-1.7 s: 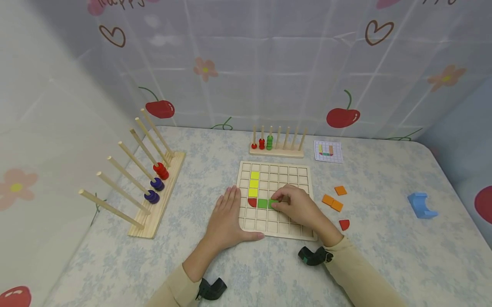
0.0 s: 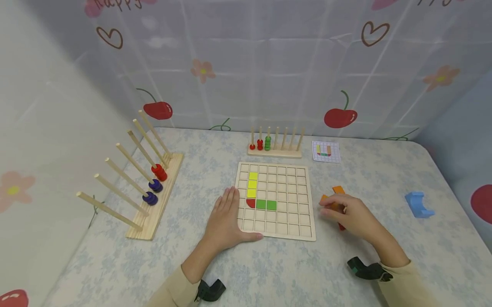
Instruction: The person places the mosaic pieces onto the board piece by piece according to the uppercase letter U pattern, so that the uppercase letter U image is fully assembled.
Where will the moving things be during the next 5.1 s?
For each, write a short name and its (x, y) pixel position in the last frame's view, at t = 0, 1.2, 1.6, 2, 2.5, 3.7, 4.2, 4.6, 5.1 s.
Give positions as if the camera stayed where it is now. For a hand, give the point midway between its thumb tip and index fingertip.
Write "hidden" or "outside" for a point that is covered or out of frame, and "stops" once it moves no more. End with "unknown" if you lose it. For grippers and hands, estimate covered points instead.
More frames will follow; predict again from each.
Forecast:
red quarter-circle tile: (341, 228) (342, 225) (343, 224) (344, 224) (324, 213) (282, 204) stops
right hand: (322, 209) (343, 221) (341, 223) (342, 224) (325, 214) (281, 205) (280, 206) (281, 206) (300, 198)

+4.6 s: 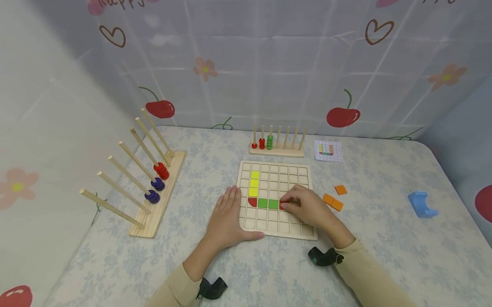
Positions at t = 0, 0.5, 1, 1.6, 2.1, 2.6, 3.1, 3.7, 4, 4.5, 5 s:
orange square tile: (328, 199) (327, 198) (326, 198) (327, 198) (327, 199) (327, 199) (310, 195) (287, 195) stops
right hand: (282, 205) (302, 198) (328, 196) (329, 198) (328, 198) (328, 198) (310, 193) (286, 194) stops

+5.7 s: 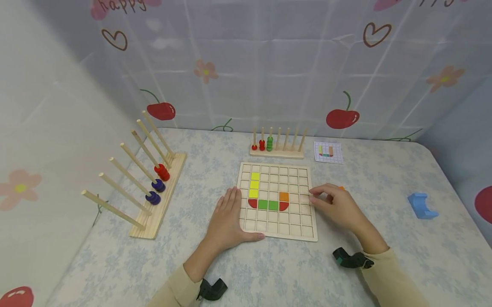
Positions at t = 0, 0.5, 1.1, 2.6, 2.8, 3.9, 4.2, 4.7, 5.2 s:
orange square tile: (337, 206) (337, 206) (336, 205) (322, 193) (311, 191) (284, 187) stops
right hand: (312, 197) (335, 203) (339, 206) (322, 192) (313, 189) (285, 184) stops

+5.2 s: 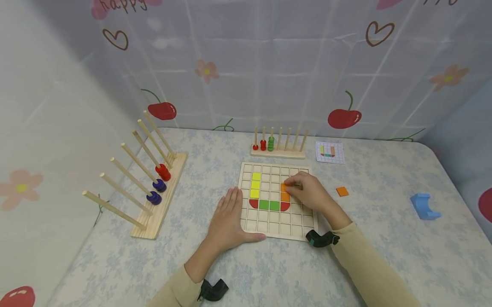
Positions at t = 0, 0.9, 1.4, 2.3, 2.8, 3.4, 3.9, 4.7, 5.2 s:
orange square tile: (342, 191) (341, 191) (341, 191) (341, 191) (345, 193) (336, 189) (313, 184) (288, 179) (285, 179)
right hand: (287, 187) (334, 185) (346, 187) (343, 189) (345, 192) (339, 187) (316, 183) (291, 177) (288, 177)

